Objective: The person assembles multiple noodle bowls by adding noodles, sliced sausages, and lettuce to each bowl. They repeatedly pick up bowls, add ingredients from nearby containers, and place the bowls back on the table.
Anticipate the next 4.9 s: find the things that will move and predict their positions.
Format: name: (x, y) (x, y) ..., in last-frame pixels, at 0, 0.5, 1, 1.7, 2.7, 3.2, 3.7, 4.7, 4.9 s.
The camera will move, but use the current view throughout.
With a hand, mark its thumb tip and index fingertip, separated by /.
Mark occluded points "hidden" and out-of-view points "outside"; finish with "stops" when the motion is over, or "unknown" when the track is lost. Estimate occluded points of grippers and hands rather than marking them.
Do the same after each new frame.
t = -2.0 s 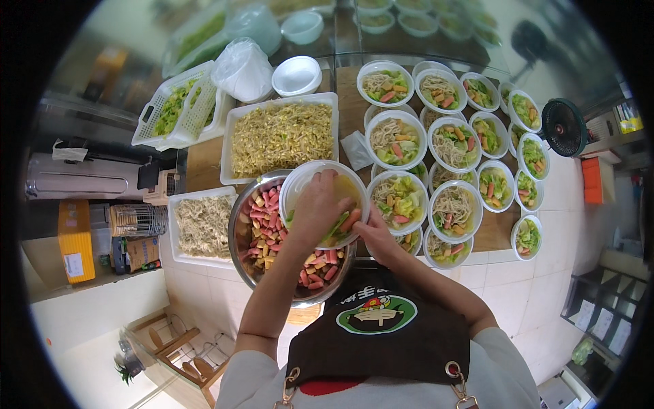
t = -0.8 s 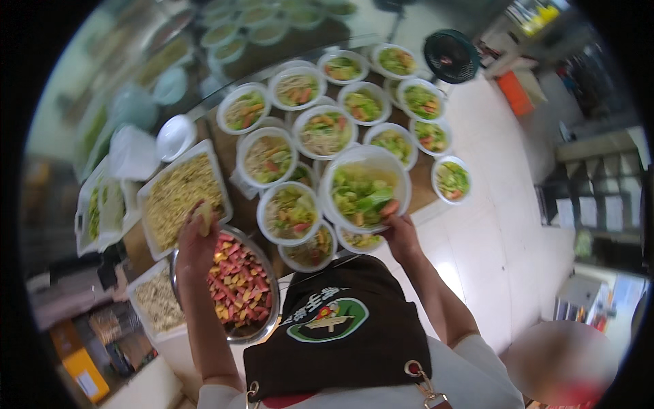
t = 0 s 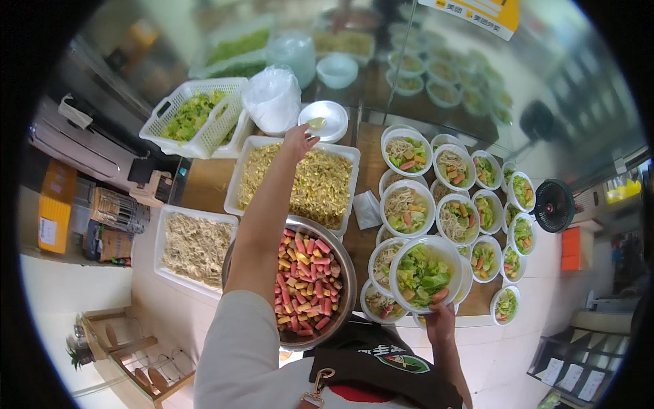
white bowl of lettuce and sausage: (425, 274) (404, 262) (371, 252) (343, 263) (394, 270) (474, 314) (474, 308) stops
white bowl of lettuce and sausage: (505, 305) (505, 305) (505, 305) (505, 305) (505, 305) (505, 305) (505, 305) (486, 293) (462, 287)
pale yellow potato slice: (316, 123) (332, 116) stops
bunch of pale yellow potato slices: hidden hidden hidden hidden hidden (502, 298) (502, 298) (466, 280) hidden
handful of pale noodles: hidden hidden (192, 249) (174, 250) (399, 257) (478, 311) (475, 303) stops
left hand: (308, 122)/(310, 123) (223, 261)/(209, 251) (194, 252)/(194, 246) (177, 255)/(176, 245) (398, 279)/(399, 275) (438, 296)/(438, 294) (410, 292)/(409, 289) (453, 304)/(461, 294) (468, 295)/(485, 283)
right hand: (433, 307)/(438, 289) (420, 291)/(421, 275) (392, 281)/(394, 266) (366, 287)/(364, 272) (410, 305)/(413, 297) (467, 335)/(471, 329) (466, 326)/(463, 324) (488, 322)/(492, 305) (465, 314)/(469, 291)

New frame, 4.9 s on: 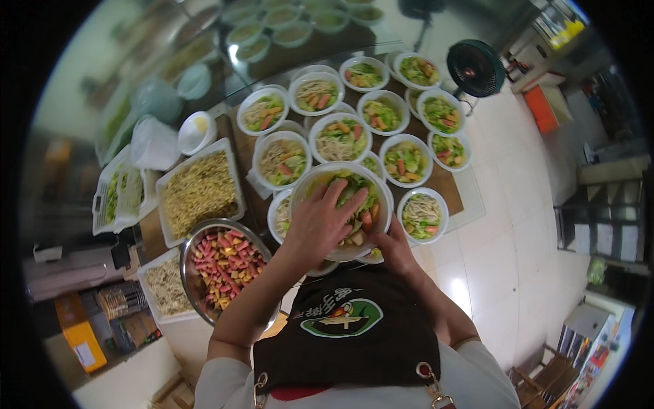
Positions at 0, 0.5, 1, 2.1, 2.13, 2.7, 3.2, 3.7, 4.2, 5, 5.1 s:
white bowl of lettuce and sausage: (341, 211) (265, 229) (226, 241) (231, 228) (232, 230) (246, 236) (246, 239) (242, 239) (241, 236) (250, 229) (252, 226)
bunch of pale yellow potato slices: hidden hidden hidden hidden hidden hidden (236, 225) (223, 230) (209, 239) (225, 222) (216, 208)
left hand: (345, 218)/(357, 195) (229, 232)/(231, 213) (176, 236)/(174, 224) (218, 232)/(206, 213) (219, 234)/(206, 216) (237, 234)/(231, 216) (236, 222)/(237, 213) (228, 233)/(215, 222) (192, 241)/(203, 227) (225, 220)/(225, 213) (215, 203)/(217, 197)
right hand: (373, 237)/(371, 207) (294, 244)/(287, 215) (255, 249)/(250, 231) (260, 241)/(259, 216) (262, 242)/(261, 216) (274, 255)/(271, 230) (274, 252)/(267, 225) (270, 253)/(265, 225) (268, 250)/(263, 228) (276, 244)/(275, 223) (278, 242)/(277, 221)

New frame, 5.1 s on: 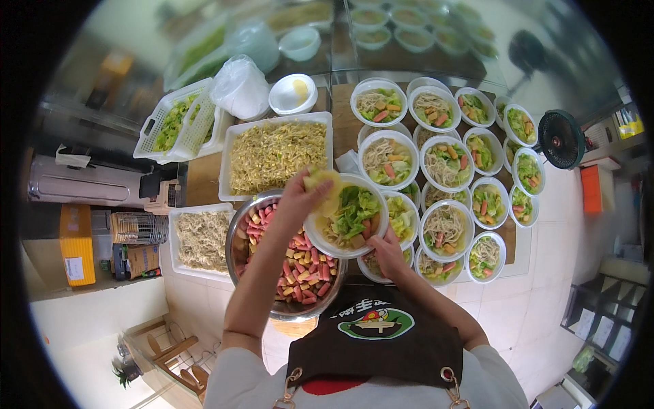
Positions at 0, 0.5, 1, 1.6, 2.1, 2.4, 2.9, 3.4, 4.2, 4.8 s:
white bowl of lettuce and sausage: (345, 216) (380, 216) (371, 194) (440, 223) (441, 230) (377, 233) (298, 225) (265, 236) (254, 248) (334, 239)
bunch of pale yellow potato slices: (323, 186) (288, 88) (298, 87) stops
handful of pale noodles: hidden hidden hidden hidden hidden hidden (208, 237) (160, 242) (172, 251) (329, 236)
left hand: (327, 181)/(326, 174) (284, 90)/(280, 86) (357, 167)/(366, 160) (414, 215)/(424, 207) (424, 227)/(422, 218) (230, 231)/(226, 228) (215, 237)/(208, 232) (153, 245)/(151, 237) (171, 253)/(172, 238) (312, 242)/(312, 237)
right hand: (368, 242)/(370, 219) (396, 252)/(402, 231) (388, 229)/(392, 208) (429, 252)/(436, 228) (433, 260)/(438, 240) (403, 257)/(401, 238) (338, 244)/(339, 224) (306, 246)/(303, 229) (294, 260)/(288, 236) (361, 261)/(359, 236)

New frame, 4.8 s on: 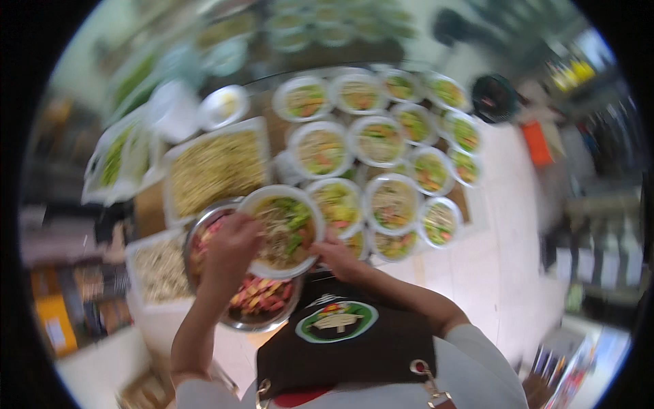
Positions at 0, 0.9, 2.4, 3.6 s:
white bowl of lettuce and sausage: (279, 231) (474, 212) stops
white bowl of lettuce and sausage: (430, 171) (430, 171) (406, 190) (280, 214)
handful of pale noodles: (274, 229) (471, 209) stops
left hand: (257, 237)/(256, 231) (312, 221)/(313, 205) (360, 213)/(351, 192) (253, 211)/(255, 202)
right hand: (312, 250)/(306, 227) (472, 236)/(470, 234) (437, 190)/(430, 192) (305, 189)/(288, 195)

